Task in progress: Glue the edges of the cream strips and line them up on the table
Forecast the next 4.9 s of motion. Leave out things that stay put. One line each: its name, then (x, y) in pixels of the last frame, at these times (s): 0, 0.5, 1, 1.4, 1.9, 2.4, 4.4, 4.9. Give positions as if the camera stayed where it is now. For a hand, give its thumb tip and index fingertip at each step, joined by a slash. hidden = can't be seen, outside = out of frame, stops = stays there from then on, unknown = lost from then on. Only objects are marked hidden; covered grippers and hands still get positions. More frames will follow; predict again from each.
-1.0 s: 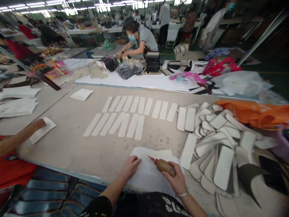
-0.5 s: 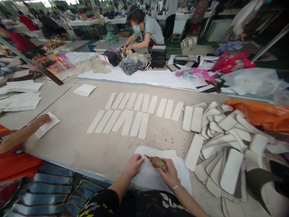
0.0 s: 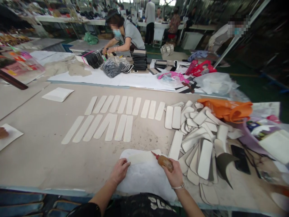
amber glue bottle with red nozzle: (164, 162) (162, 164) (145, 165) (152, 169) (171, 168) (160, 164) hidden hidden
cream strip: (144, 157) (145, 157) (144, 156) (145, 157) (144, 157) (144, 156) (138, 134) (136, 128)
left hand: (127, 165)/(130, 164) (127, 166)/(130, 165) (128, 165)/(130, 165) (128, 165)/(130, 165) (129, 164)/(129, 165) (128, 165)/(129, 165) (135, 147)/(134, 148) (136, 140)/(136, 141)
right hand: (165, 165)/(169, 159) (162, 167)/(167, 161) (145, 170)/(148, 162) (153, 173)/(155, 166) (170, 171)/(175, 166) (161, 168)/(163, 162) unknown

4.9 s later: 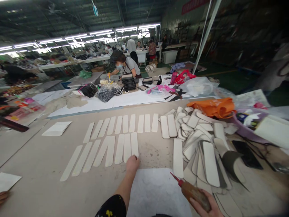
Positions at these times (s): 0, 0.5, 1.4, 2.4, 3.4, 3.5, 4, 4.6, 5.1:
amber glue bottle with red nozzle: hidden (205, 206) outside (155, 190) (175, 176) (172, 178) (151, 190) (174, 183) (157, 189)
cream strip: (178, 158) (178, 158) (180, 156) (149, 177) (149, 178) (148, 178) stops
left hand: (136, 159)/(137, 160) (156, 164)/(157, 163) (176, 168)/(176, 169) (132, 196)/(135, 192) (133, 194)/(135, 195) (133, 194)/(135, 194) (133, 194)/(135, 195) (134, 195)/(135, 194) (134, 194)/(135, 197)

